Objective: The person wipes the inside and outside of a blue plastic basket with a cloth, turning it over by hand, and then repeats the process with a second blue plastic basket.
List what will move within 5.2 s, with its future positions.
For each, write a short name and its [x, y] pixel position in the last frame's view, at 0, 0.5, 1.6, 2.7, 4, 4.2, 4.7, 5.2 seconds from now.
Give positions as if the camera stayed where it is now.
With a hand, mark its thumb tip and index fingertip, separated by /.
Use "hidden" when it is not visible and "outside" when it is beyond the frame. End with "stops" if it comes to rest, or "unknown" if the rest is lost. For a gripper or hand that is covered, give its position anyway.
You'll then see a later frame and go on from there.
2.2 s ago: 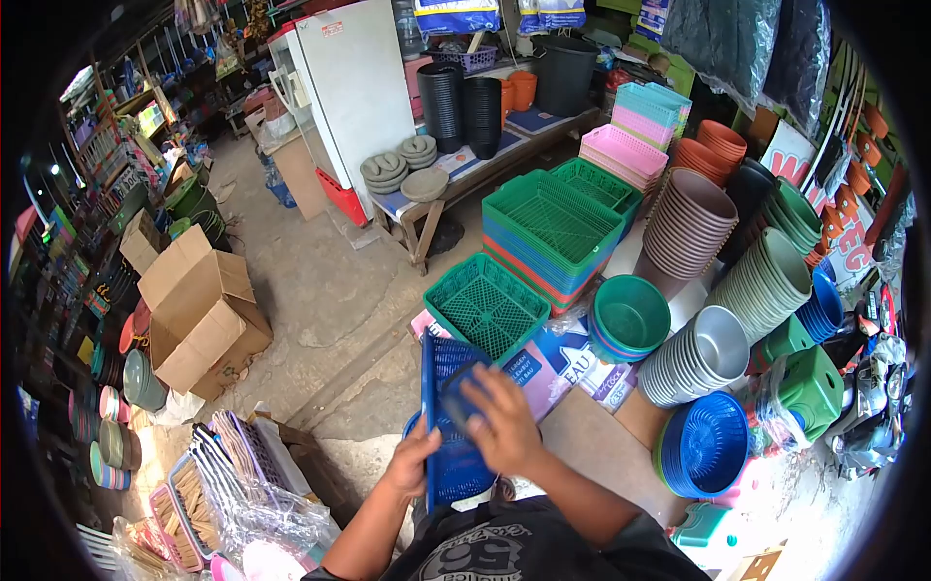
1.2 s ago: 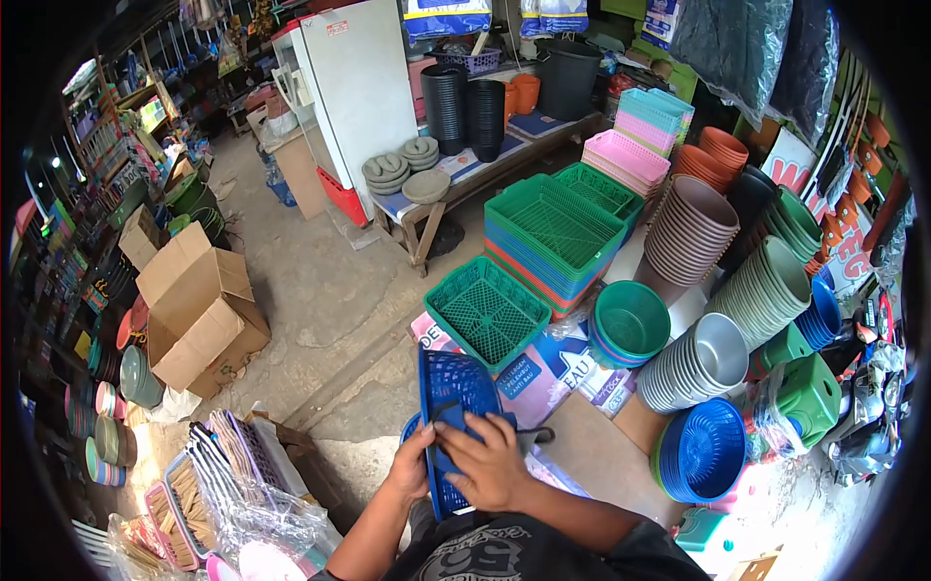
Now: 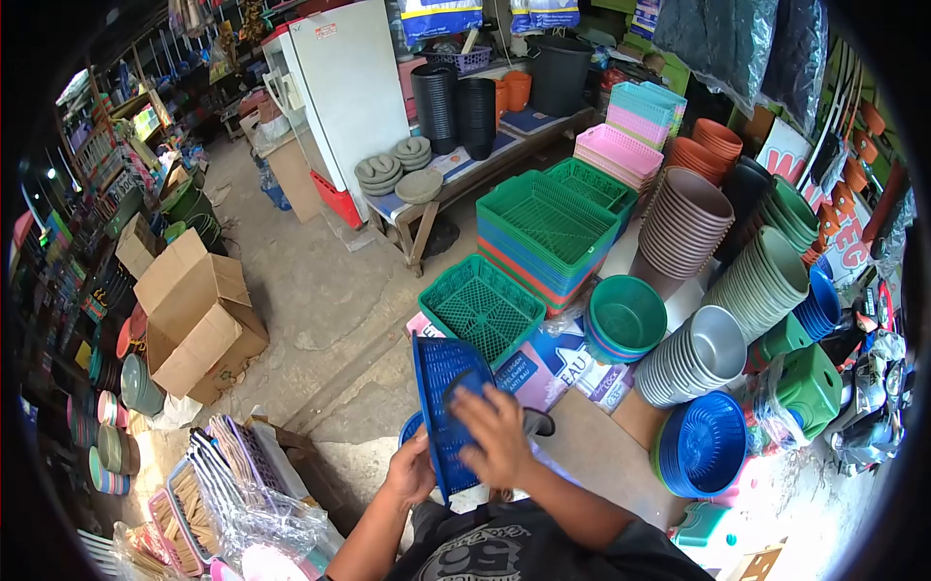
blue plastic basket: [447, 410] [452, 448] [448, 413] [404, 382] [517, 425] [501, 402] [495, 427] [481, 399]
dark blue cloth: [465, 398] [463, 407] [513, 359] [571, 414] [459, 426] [439, 424] [510, 356] [468, 453]
left hand: [422, 429]/[451, 416] [427, 431]/[455, 423] [399, 447]/[398, 420] [383, 443]/[378, 416] [444, 444]/[435, 399] [425, 433]/[429, 396] [426, 446]/[424, 380] [412, 424]/[405, 368]
right hand: [450, 465]/[453, 413] [457, 463]/[457, 417] [488, 402]/[493, 359] [600, 373]/[582, 372] [460, 454]/[446, 425] [446, 446]/[440, 418] [500, 398]/[490, 361] [481, 463]/[481, 453]

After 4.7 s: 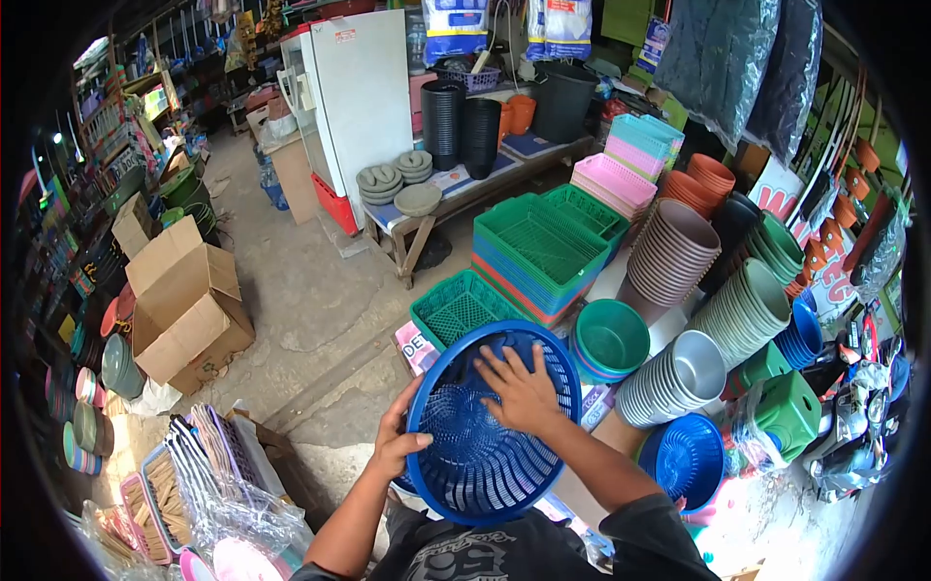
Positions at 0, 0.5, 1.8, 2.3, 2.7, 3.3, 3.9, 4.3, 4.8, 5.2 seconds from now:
blue plastic basket: [487, 426] [474, 400] [485, 428] [483, 412] [479, 405] [449, 395] [572, 427] [652, 474] [705, 466] [692, 465]
dark blue cloth: [502, 363] [455, 455] [478, 388] [437, 436] [461, 433] [531, 455] [590, 535] [666, 554] [674, 533] [662, 516]
left hand: [421, 440]/[421, 379] [408, 418]/[403, 367] [406, 444]/[410, 403] [399, 434]/[407, 394] [407, 432]/[403, 385] [385, 396]/[393, 372] [495, 394]/[516, 391] [609, 454]/[611, 439] [687, 460]/[685, 433] [661, 471]/[657, 455]
right hand: [490, 402]/[483, 366] [467, 465]/[468, 456] [476, 403]/[487, 371] [463, 468]/[448, 435] [470, 459]/[474, 422] [547, 457]/[537, 445] [609, 517]/[627, 477] [681, 537]/[677, 524] [695, 524]/[692, 520] [687, 511]/[681, 511]

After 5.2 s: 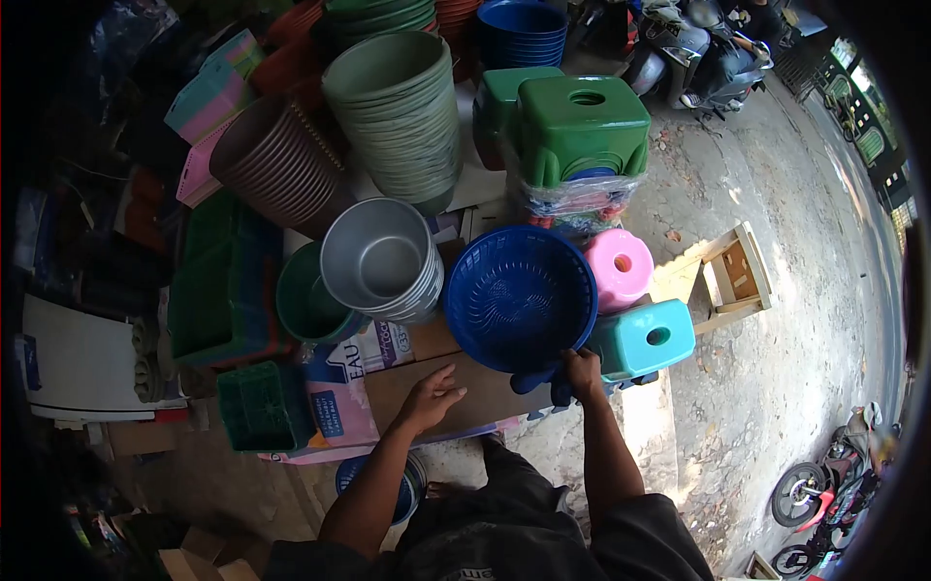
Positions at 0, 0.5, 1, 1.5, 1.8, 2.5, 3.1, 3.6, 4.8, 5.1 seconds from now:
blue plastic basket: [381, 488] [381, 488] [381, 488] [384, 483] [375, 485] [339, 539] [273, 569] [257, 571] [279, 558] [257, 548]
dark blue cloth: [544, 383] [439, 470] [417, 513] [426, 510] [409, 511] [340, 523] outside outside [232, 569] [240, 580]
left hand: [462, 390]/[450, 365] [436, 481]/[431, 462] [416, 549]/[409, 540] [413, 517]/[411, 512] [405, 521]/[407, 519] [327, 553]/[329, 552] outside/[253, 580] outside/[230, 577] outside/[248, 565] outside/[245, 567]
right hand: [565, 353]/[563, 350] [427, 459]/[439, 458] [421, 524]/[420, 506] [429, 521]/[428, 501] [414, 522]/[413, 502] [352, 537]/[344, 519] outside outside [248, 579]/[236, 570] outside

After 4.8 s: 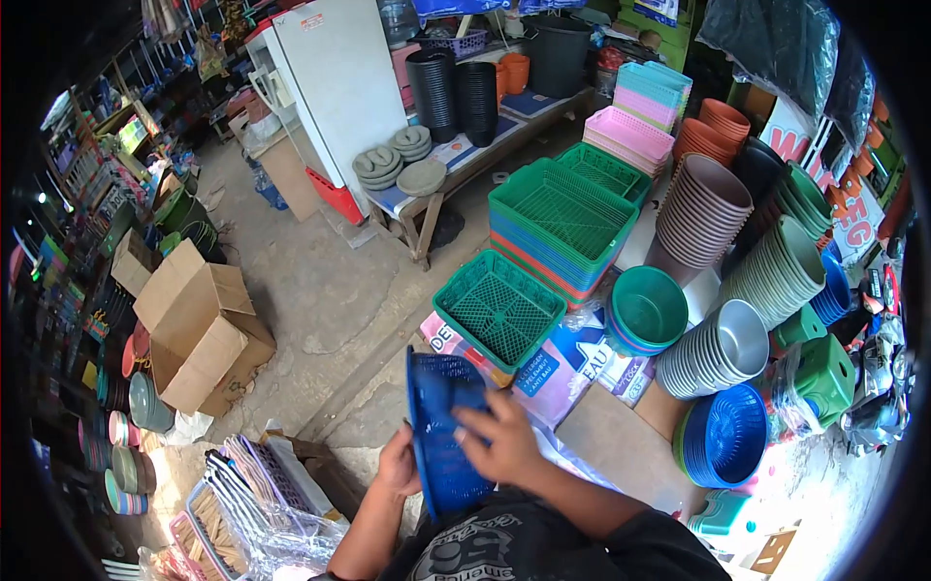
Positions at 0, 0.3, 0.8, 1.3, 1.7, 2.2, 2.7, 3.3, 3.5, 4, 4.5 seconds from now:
blue plastic basket: [447, 431] [437, 403] [457, 432] [434, 413] [427, 433] [422, 443] [405, 418] [407, 420] [393, 409] [394, 425] [408, 405]
dark blue cloth: [457, 405] [441, 421] [457, 382] [459, 402] [443, 395] [429, 409] [426, 391] [402, 398] [388, 400] [416, 361] [391, 383]
left hand: [398, 422]/[444, 412] [398, 427]/[441, 411] [404, 441]/[451, 428] [412, 424]/[452, 411] [419, 412]/[435, 406] [403, 421]/[422, 414] [408, 418]/[411, 411] [394, 447]/[395, 434] [390, 441]/[386, 431] [347, 441]/[350, 442] [321, 431]/[356, 419]
right hand: [462, 432]/[461, 411] [446, 465]/[442, 444] [462, 422]/[464, 404] [463, 436]/[465, 413] [451, 429]/[452, 410] [435, 448]/[430, 425] [431, 422]/[430, 402] [417, 438]/[408, 411] [413, 431]/[397, 405] [415, 392]/[413, 362] [408, 433]/[393, 392]

